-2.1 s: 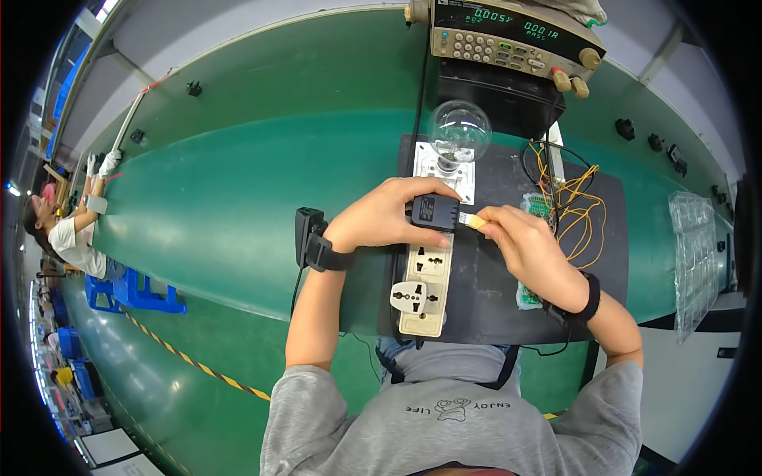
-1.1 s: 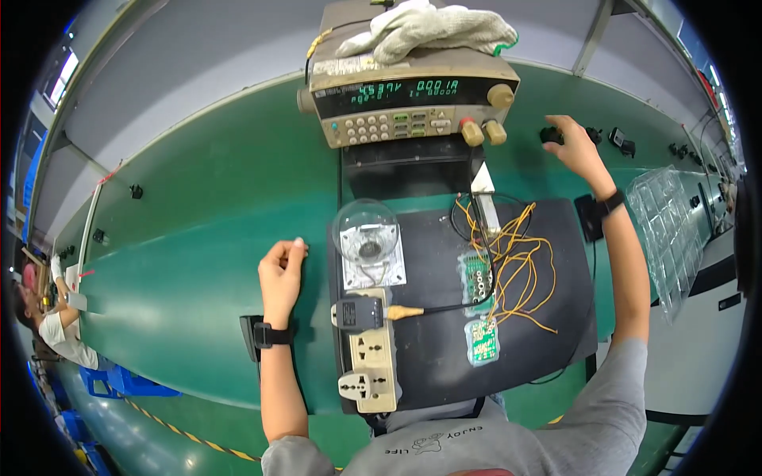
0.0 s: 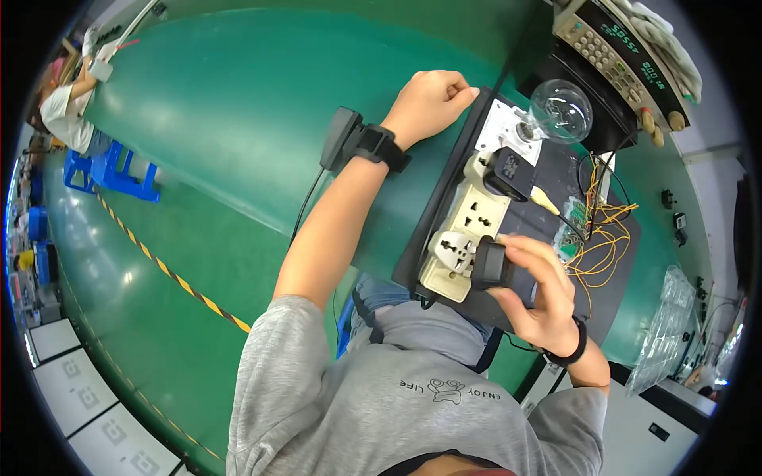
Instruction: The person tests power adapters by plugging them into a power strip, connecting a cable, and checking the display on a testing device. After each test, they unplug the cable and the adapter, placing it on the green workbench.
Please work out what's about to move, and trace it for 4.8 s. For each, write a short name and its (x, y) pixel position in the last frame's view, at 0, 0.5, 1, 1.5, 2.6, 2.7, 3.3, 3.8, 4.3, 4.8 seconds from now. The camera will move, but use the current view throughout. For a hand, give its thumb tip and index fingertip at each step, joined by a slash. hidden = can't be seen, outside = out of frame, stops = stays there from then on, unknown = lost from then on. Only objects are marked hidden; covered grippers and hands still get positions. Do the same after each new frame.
black power adapter: (510, 174) (510, 174) (516, 187) (436, 71) (398, 9) outside stops
black power adapter: (489, 264) (462, 257) (470, 265) stops
black power adapter: (668, 199) (668, 199) (668, 199) (668, 199) (668, 199) (668, 199) (658, 190) (579, 197) (514, 177) (510, 176)
black test cable with yellow plug: (544, 200) (544, 200) (550, 220) (507, 284) stops
left hand: (474, 92)/(461, 96) (488, 95)/(478, 98) (505, 217)/(524, 175) (476, 86)/(455, 57) (430, 14)/outside (428, 14)/outside (425, 22)/(389, 3) (426, 67)/(400, 45) (434, 65)/(407, 44) (437, 67)/(412, 48)
right hand: (494, 291)/(510, 252) (477, 291)/(470, 246) (556, 235)/(557, 223) (511, 295)/(517, 282) (650, 195)/(666, 175) (651, 191)/(667, 170) (651, 198)/(667, 185) (571, 223)/(590, 174) (517, 198)/(520, 158) (518, 201)/(516, 161)

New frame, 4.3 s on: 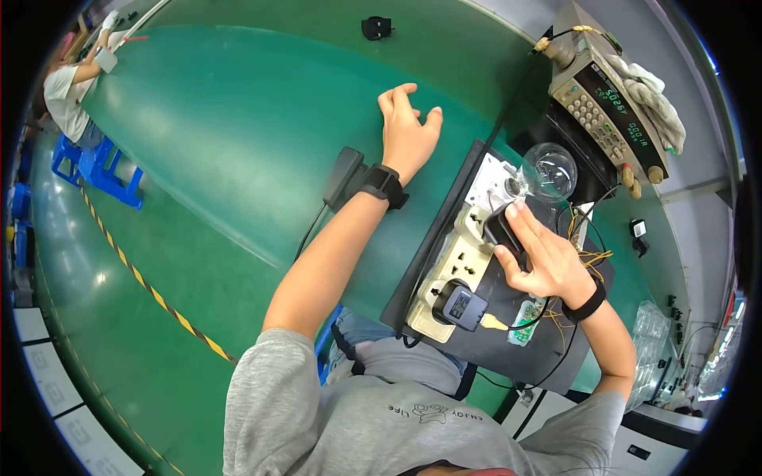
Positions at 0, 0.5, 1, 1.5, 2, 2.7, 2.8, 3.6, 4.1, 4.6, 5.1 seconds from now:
black power adapter: (460, 306) (460, 306) (460, 306) (460, 306) (480, 230) (445, 60) (393, 13) stops
black power adapter: (639, 246) (639, 246) (639, 246) (639, 246) (639, 246) (639, 246) (639, 246) (625, 226) (497, 300) (461, 308) (463, 305)
black test cable with yellow plug: (493, 322) (493, 322) (493, 322) (486, 321) (525, 262) (525, 250) stops
left hand: (436, 112)/(412, 88) (439, 115)/(417, 92) (444, 117)/(426, 97) (459, 300)/(474, 243) (432, 249)/(410, 150) (425, 70)/(397, 44) (408, 60)/(377, 31) (403, 60)/(378, 39) (431, 105)/(418, 85) (433, 106)/(419, 91) (487, 154)/(485, 146)
right hand: (504, 245)/(511, 211) (504, 248)/(507, 213) (498, 249)/(493, 242) (494, 337)/(501, 316) (525, 275)/(528, 264) (522, 264)/(528, 253) (515, 273)/(523, 255) (628, 236)/(628, 226) (497, 331)/(515, 288) (469, 337)/(479, 292) (523, 257)/(538, 237)

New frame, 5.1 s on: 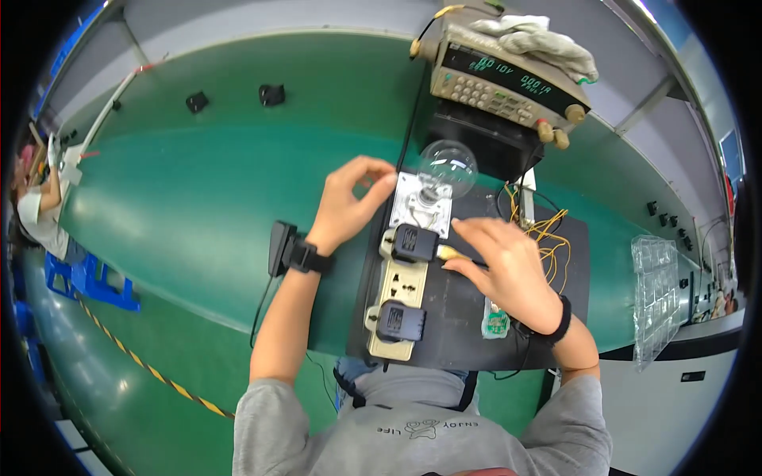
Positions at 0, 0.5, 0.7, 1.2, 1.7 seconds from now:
black power adapter: (414, 244) (411, 247) (408, 246) (405, 254) (382, 193)
black test cable with yellow plug: (449, 253) (443, 256) (441, 255) (442, 262) (446, 322)
left hand: (390, 179)/(390, 173) (414, 276)/(420, 235) (412, 276)/(420, 234) (410, 286)/(418, 241) (406, 221)/(397, 167)
right hand: (455, 261)/(463, 236) (448, 266)/(450, 259) (445, 264)/(448, 255) (447, 274)/(450, 264) (459, 332)/(457, 314)

